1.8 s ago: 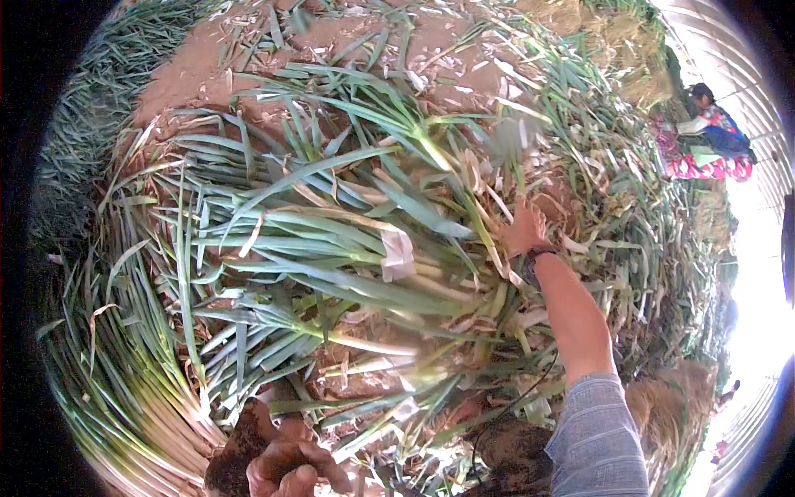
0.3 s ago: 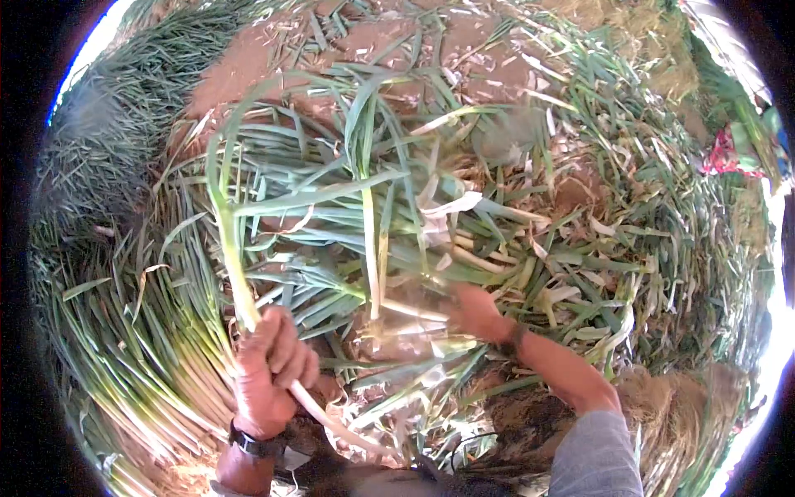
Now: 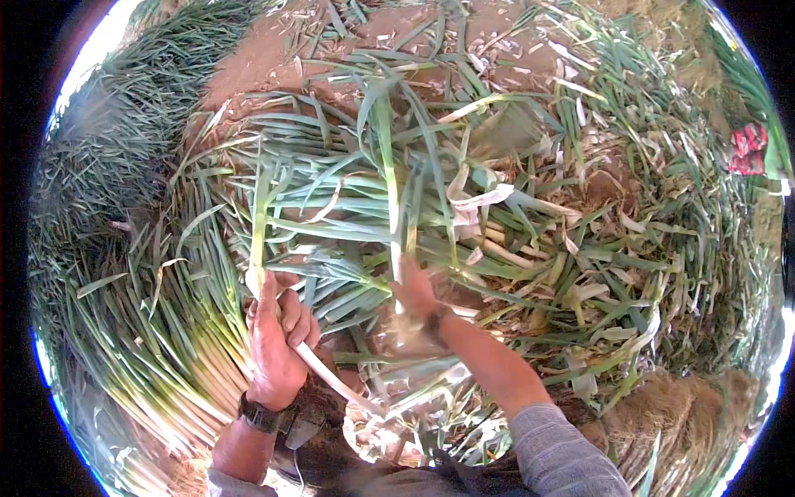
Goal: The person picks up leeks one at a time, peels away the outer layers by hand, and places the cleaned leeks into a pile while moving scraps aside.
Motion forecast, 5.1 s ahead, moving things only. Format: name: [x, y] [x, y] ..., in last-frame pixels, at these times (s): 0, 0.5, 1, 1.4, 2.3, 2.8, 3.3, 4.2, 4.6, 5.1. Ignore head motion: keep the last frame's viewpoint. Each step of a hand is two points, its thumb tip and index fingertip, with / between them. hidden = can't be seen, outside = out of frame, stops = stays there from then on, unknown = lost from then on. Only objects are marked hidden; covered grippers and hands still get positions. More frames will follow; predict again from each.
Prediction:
slender leek: [257, 273] [296, 285] [218, 289] [269, 283] [334, 298] [444, 341] [316, 361] [319, 467] outside outside
long curved white leek: [395, 236] [303, 272] [207, 310] [247, 288] [308, 326] outside outside outside outside outside
thick leafy leek: [476, 261] [476, 261] [476, 261] [476, 261] [568, 307] hidden [351, 480] outside outside outside
clump of dry leek peels: [472, 205] [472, 205] [472, 205] [502, 224] [622, 318] hidden [693, 362] hidden hidden hidden
left hand: [267, 276]/[292, 283] [302, 294]/[316, 286] [221, 289]/[230, 299] [279, 290]/[289, 291] [350, 308]/[345, 320] [475, 387]/[479, 367] [373, 376]/[381, 373] [296, 466]/[325, 442] outside outside
right hand: [392, 280]/[403, 261] [337, 330]/[348, 303] [476, 207]/[494, 179] [432, 229]/[468, 192] [645, 271]/[637, 264] unknown

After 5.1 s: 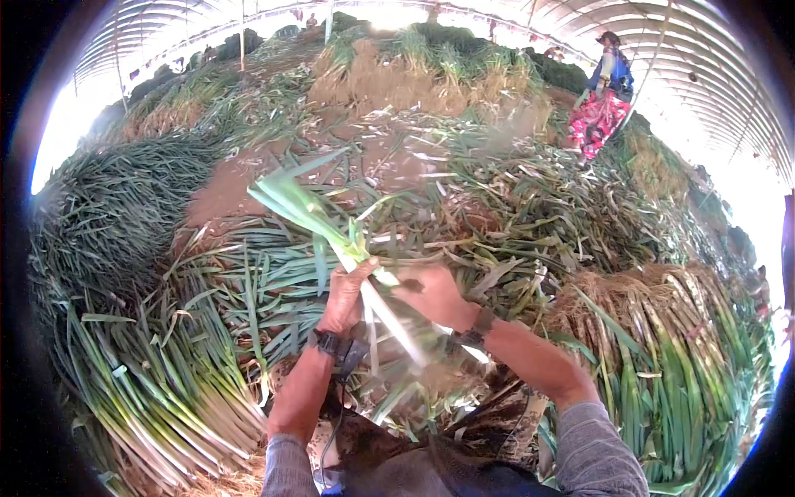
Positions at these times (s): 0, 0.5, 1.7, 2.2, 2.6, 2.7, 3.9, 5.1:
slender leek: [360, 280] [336, 286] [361, 286] [388, 289] [323, 298] [307, 297] hidden hidden
long curved white leek: [364, 283] [319, 267] [359, 284] [398, 290] [335, 298] [318, 297] hidden hidden
thick leafy leek: [376, 271] [346, 271] [370, 284] hidden hidden hidden hidden hidden
bunch of leeks: [392, 268] [392, 268] [392, 268] [392, 268] [392, 268] [392, 268] [392, 268] [376, 288]
long green leek leaf: hidden hidden hidden [433, 244] [433, 322] [422, 333] hidden hidden
left hand: [374, 258]/[372, 255] [306, 242]/[311, 244] [373, 292]/[376, 295] [399, 336]/[391, 329] [342, 317]/[343, 321] [327, 310]/[328, 313] [223, 306]/[228, 301] [357, 287]/[360, 286]
right hand: [395, 288]/[399, 272] [487, 245]/[479, 240] [450, 351]/[454, 318] [415, 312]/[405, 299] [460, 328]/[459, 315] [454, 345]/[454, 331] [429, 298]/[430, 291] [405, 297]/[400, 284]

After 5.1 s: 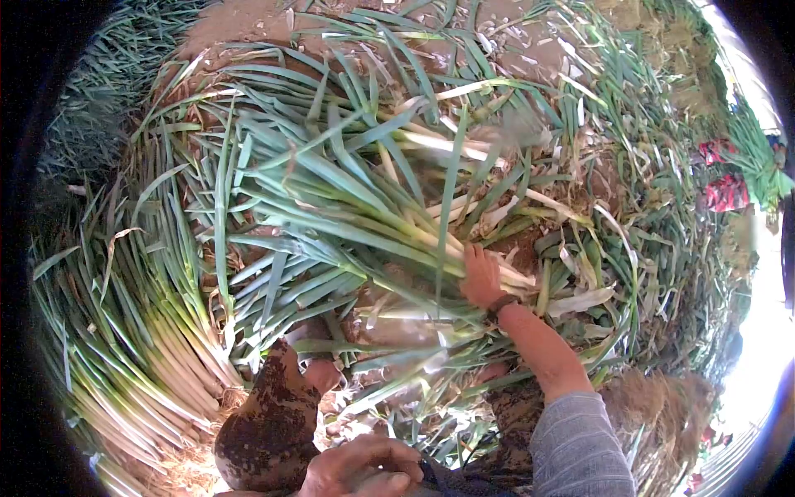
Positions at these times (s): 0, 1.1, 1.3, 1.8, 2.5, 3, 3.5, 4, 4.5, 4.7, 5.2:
bunch of leeks: [429, 242] hidden hidden hidden hidden hidden outside [323, 441] [323, 340] [315, 363] [318, 399]
pale leek skin strips: hidden hidden hidden hidden hidden hidden hidden [452, 483] outside outside hidden
left hand: [403, 480]/[410, 460] outside/[535, 472] outside/[587, 484] [458, 481]/[481, 418] [400, 496]/[417, 449] [324, 373]/[339, 349] [266, 295]/[284, 279] [292, 300]/[275, 270] [281, 239]/[265, 221] [271, 268]/[249, 244] [236, 284]/[256, 283]
right hand: [465, 273]/[468, 250] [661, 457]/[667, 443] outside outside/[521, 479] outside outside outside outside/[476, 469] outside/[644, 488] outside/[672, 485] outside

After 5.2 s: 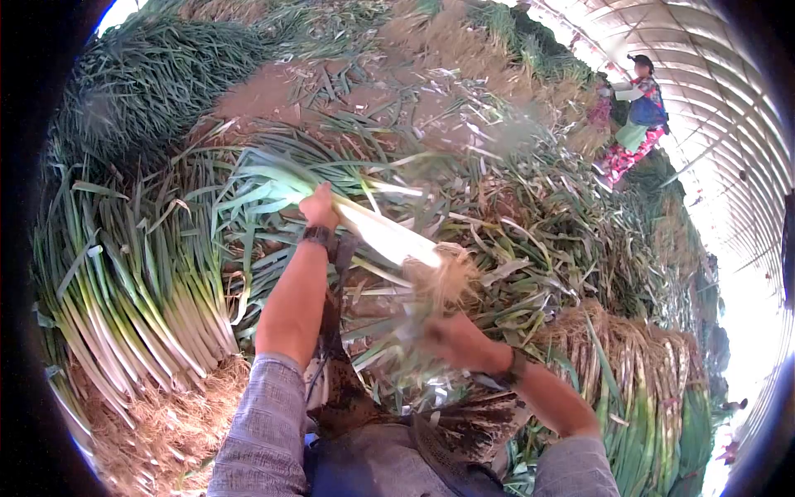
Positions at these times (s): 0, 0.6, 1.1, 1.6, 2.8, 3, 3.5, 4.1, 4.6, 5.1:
bunch of leeks: [354, 217] [361, 220] [384, 240] [403, 251] [391, 375] [339, 346] [88, 333] [88, 333] hidden hidden
thin leek with blue-green leaves: [379, 273] [379, 273] [379, 273] [379, 273] [379, 273] [379, 273] [379, 273] [379, 273] [375, 266] [360, 272]
left hand: [325, 177]/[326, 187] [352, 172]/[352, 176] [390, 187]/[389, 194] [408, 199]/[400, 203] [390, 413]/[384, 373] [327, 389]/[307, 345] [97, 374]/[89, 374] [100, 371]/[85, 378] [284, 190]/[295, 189] [337, 247]/[333, 260]
right hand: [422, 333]/[427, 331] [429, 395]/[414, 382] [430, 343]/[434, 340] [443, 351]/[448, 345] [433, 320]/[420, 311] [358, 318]/[346, 269] [384, 321]/[379, 304] [416, 332]/[412, 322] [411, 283]/[410, 281] [367, 278]/[370, 274]

